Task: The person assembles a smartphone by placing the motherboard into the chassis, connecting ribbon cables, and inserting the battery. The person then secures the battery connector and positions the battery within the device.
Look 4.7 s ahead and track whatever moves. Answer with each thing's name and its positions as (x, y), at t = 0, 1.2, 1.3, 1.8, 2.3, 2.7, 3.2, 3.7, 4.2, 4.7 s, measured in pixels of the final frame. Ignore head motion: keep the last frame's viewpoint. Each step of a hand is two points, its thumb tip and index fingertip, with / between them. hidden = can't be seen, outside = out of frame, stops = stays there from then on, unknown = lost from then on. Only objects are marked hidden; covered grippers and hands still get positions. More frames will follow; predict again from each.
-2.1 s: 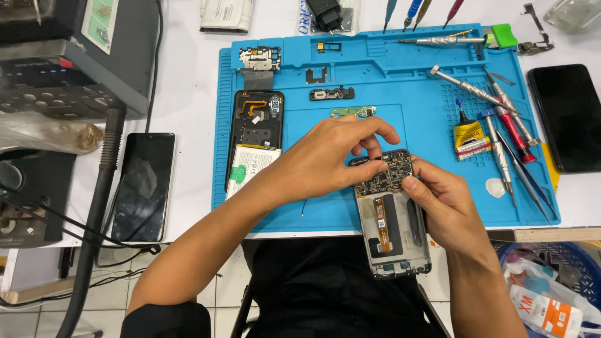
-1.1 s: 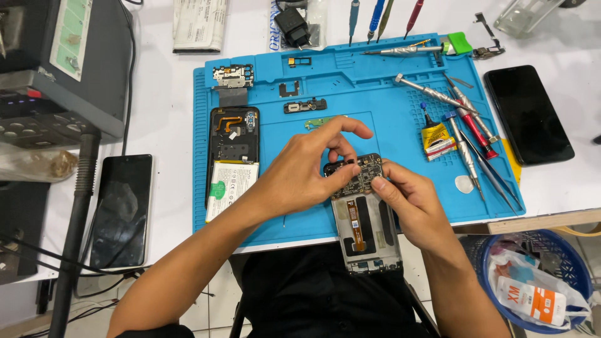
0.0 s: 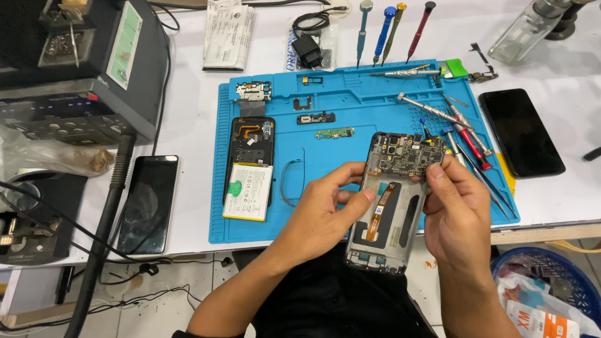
open smartphone chassis: (393, 204) (373, 202) (373, 200) (372, 204) (371, 205) (372, 206) (375, 208) (374, 211) (359, 230) (353, 243)
black phone motherboard: (406, 157) (381, 163) (381, 162) (379, 167) (378, 168) (378, 171) (381, 175) (378, 181) (358, 194) (346, 209)
left hand: (373, 192)/(384, 171) (356, 191)/(361, 175) (356, 189)/(360, 174) (356, 196)/(361, 180) (352, 199)/(359, 183) (356, 203)/(359, 185) (361, 210)/(360, 188) (357, 212)/(360, 194) (348, 194)/(347, 204) (345, 192)/(347, 200)
right hand: (433, 167)/(423, 178) (400, 174)/(396, 195) (401, 173)/(397, 192) (394, 176)/(400, 204) (403, 175)/(404, 207) (402, 178)/(403, 209) (398, 178)/(402, 201) (396, 183)/(396, 161) (384, 197)/(376, 193) (369, 214)/(362, 210)

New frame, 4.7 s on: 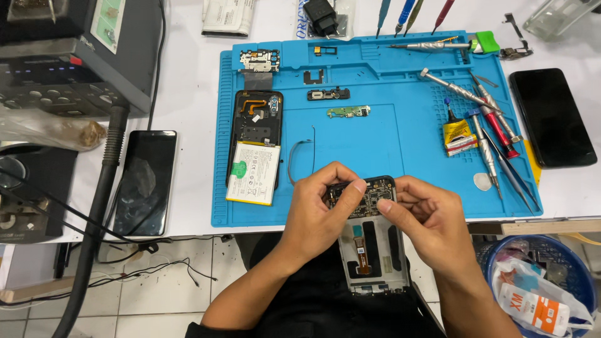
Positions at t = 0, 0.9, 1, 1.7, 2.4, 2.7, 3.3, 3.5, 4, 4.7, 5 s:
open smartphone chassis: (369, 235) (373, 245) (372, 249) (420, 212) (408, 199) (409, 201) (429, 203) (428, 204) (425, 206) (423, 204) (415, 209)
black phone motherboard: (362, 198) (368, 211) (364, 213) (426, 171) (414, 158) (416, 157) (436, 156) (434, 158) (429, 158) (427, 159) (414, 166)
white phone battery with green tab: (253, 173) (253, 173) (253, 173) (252, 175) (177, 149) (192, 153) (347, 166) stops
left hand: (365, 180)/(365, 189) (364, 200)/(361, 210) (364, 202)/(356, 212) (270, 193)/(231, 170) (150, 171)/(169, 146) (180, 185)/(176, 142) (362, 182)/(332, 148) (385, 186)/(338, 150) (304, 47)/(313, 50) (299, 51)/(309, 47) (363, 82)/(365, 87)
right hand: (386, 203)/(378, 198) (386, 214)/(380, 208) (385, 216)/(378, 209) (443, 177)/(453, 169) (433, 164)/(440, 161) (434, 164)/(438, 162) (455, 164)/(446, 146) (455, 163)/(448, 147) (451, 162)/(450, 152) (448, 163)/(444, 151) (435, 169)/(440, 153)

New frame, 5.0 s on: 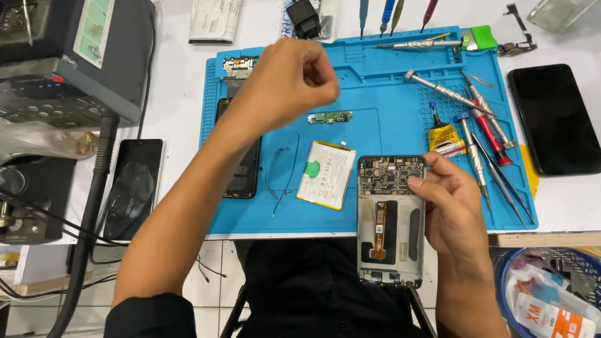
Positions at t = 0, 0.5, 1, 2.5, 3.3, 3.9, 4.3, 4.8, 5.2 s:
open smartphone chassis: (391, 221) (384, 227) (384, 226) (383, 228) (382, 231) (381, 219) stops
black phone motherboard: (391, 176) (381, 187) (384, 186) (379, 194) (377, 191) (382, 176) stops
tiny black camera module: hidden (380, 161) hidden (382, 179) hidden hidden hidden hidden hidden
left hand: (328, 91)/(329, 96) (382, 161)/(381, 158) (380, 169)/(378, 167) (385, 186)/(377, 180) (386, 170)/(384, 133) (342, 196)/(339, 145) (369, 187)/(366, 144) (369, 186)/(370, 147) (370, 186)/(370, 148)
right hand: (412, 179)/(419, 161) (398, 187)/(397, 178) (398, 187)/(397, 178) (393, 197)/(390, 191) (396, 191)/(392, 182) (406, 180)/(404, 168) (405, 179)/(405, 164) (404, 179)/(403, 167) (401, 183)/(400, 174)

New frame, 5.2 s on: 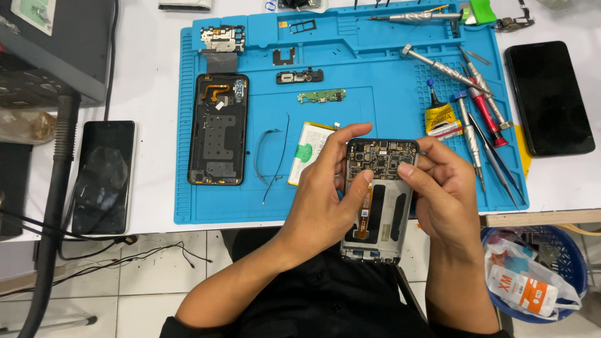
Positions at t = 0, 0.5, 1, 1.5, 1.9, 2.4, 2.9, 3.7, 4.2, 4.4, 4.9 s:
open smartphone chassis: (378, 201) (379, 202) (379, 202) (378, 197) (377, 191) (394, 190) (384, 192) (395, 178) (395, 165) (401, 164) (401, 163)
black phone motherboard: (382, 160) (382, 160) (382, 160) (386, 158) (382, 156) (397, 159) (394, 151) (415, 132) (423, 124) (424, 123) (428, 124)
white phone battery with green tab: (313, 153) (313, 153) (313, 153) (313, 153) (313, 153) (313, 153) (313, 153) (318, 158) (315, 153) (388, 194) (389, 174)
left hand: (372, 170)/(371, 129) (370, 176)/(369, 125) (373, 174)/(364, 119) (368, 181)/(383, 161) (366, 176)/(373, 169) (377, 199)/(384, 178) (372, 186)/(376, 146) (330, 183)/(302, 135) (323, 188)/(281, 120) (385, 223)/(368, 179) (382, 198)/(367, 172)
right hand: (401, 166)/(399, 157) (402, 166)/(401, 153) (404, 166)/(402, 153) (408, 168)/(407, 150) (380, 200)/(400, 145) (381, 183)/(398, 150) (409, 161)/(400, 137) (425, 147)/(421, 126) (432, 143)/(433, 120) (429, 143)/(431, 121) (443, 144)/(435, 124)

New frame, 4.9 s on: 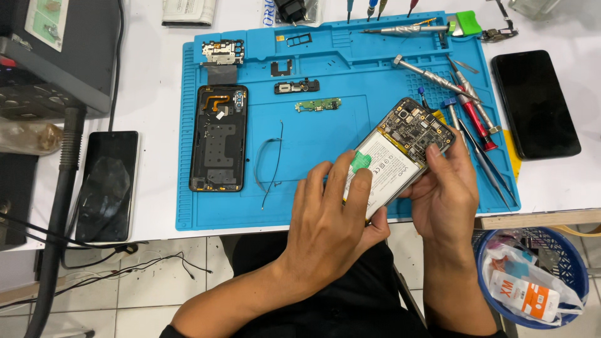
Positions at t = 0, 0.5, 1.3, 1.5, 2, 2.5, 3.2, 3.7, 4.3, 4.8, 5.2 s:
open smartphone chassis: (394, 166) (391, 169) (376, 190) (375, 192) (375, 196) (379, 198) (381, 200) (376, 200) (371, 197) (357, 185) (373, 163)
black phone motherboard: (418, 129) (413, 132) (391, 156) (390, 158) (387, 163) (390, 171) (393, 177) (385, 170) (380, 161) (353, 145) (378, 118)
white phone battery with green tab: (380, 175) (379, 179) (364, 208) (363, 209) (366, 216) (370, 216) (374, 217) (371, 218) (365, 216) (357, 201) (368, 177)
left hand: (377, 199)/(361, 174) (384, 194)/(366, 174) (359, 162)/(362, 167) (356, 165)/(356, 171) (369, 174)/(368, 175) (368, 183)/(360, 188) (371, 189)/(361, 193) (367, 184)/(355, 191) (363, 175)/(356, 175) (343, 162)/(342, 161) (223, 148)/(226, 139)
right hand: (433, 148)/(425, 129) (428, 149)/(420, 127) (382, 192)/(396, 146) (379, 194)/(394, 148) (382, 194)/(391, 150) (389, 191)/(386, 177) (393, 193)/(389, 180) (389, 187)/(383, 176) (382, 184)/(380, 172) (381, 192)/(372, 159) (393, 168)/(390, 143)

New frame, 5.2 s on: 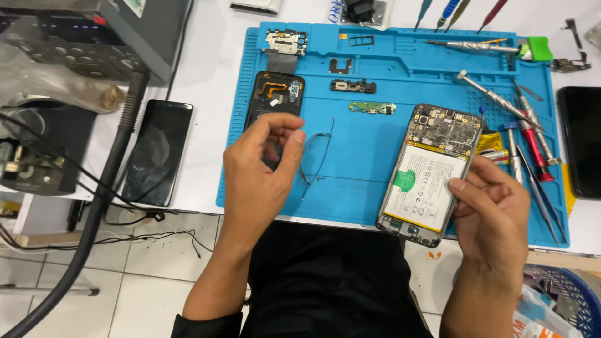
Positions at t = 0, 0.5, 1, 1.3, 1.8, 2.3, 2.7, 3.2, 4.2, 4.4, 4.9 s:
open smartphone chassis: (431, 175) (427, 179) (430, 174) (433, 173) (441, 173) (438, 173) (435, 175) (436, 172) (431, 186) (430, 188) (429, 191)
black phone motherboard: (445, 131) (440, 135) (445, 130) (446, 130) (450, 129) (447, 130) (440, 132) (457, 132) (437, 142) (438, 147) (431, 147)
white phone battery with green tab: (424, 187) (421, 191) (424, 186) (428, 187) (436, 188) (434, 188) (434, 191) (427, 184) (429, 201) (430, 205) (430, 207)
thin black antenna cable: (323, 159) (325, 158) (361, 149) (384, 155) (420, 168) (423, 174) (431, 171) (423, 161) (433, 197) (436, 209) (428, 179)
left hand: (300, 133)/(303, 125) (297, 175)/(305, 187) (339, 167)/(332, 171) (377, 172)/(373, 177) (416, 188)/(415, 189) (417, 184)/(418, 188) (407, 169)/(407, 177) (405, 169)/(397, 174) (430, 176)/(415, 181) (431, 178)/(421, 183) (445, 159)/(436, 130)
right hand: (453, 182)/(452, 157) (451, 187)/(452, 160) (455, 182)/(452, 155) (461, 178)/(458, 155) (464, 174)/(462, 153) (462, 176)/(461, 154) (456, 178)/(456, 151) (455, 178)/(472, 161) (468, 214)/(447, 175) (462, 202)/(440, 182) (441, 192)/(443, 192)

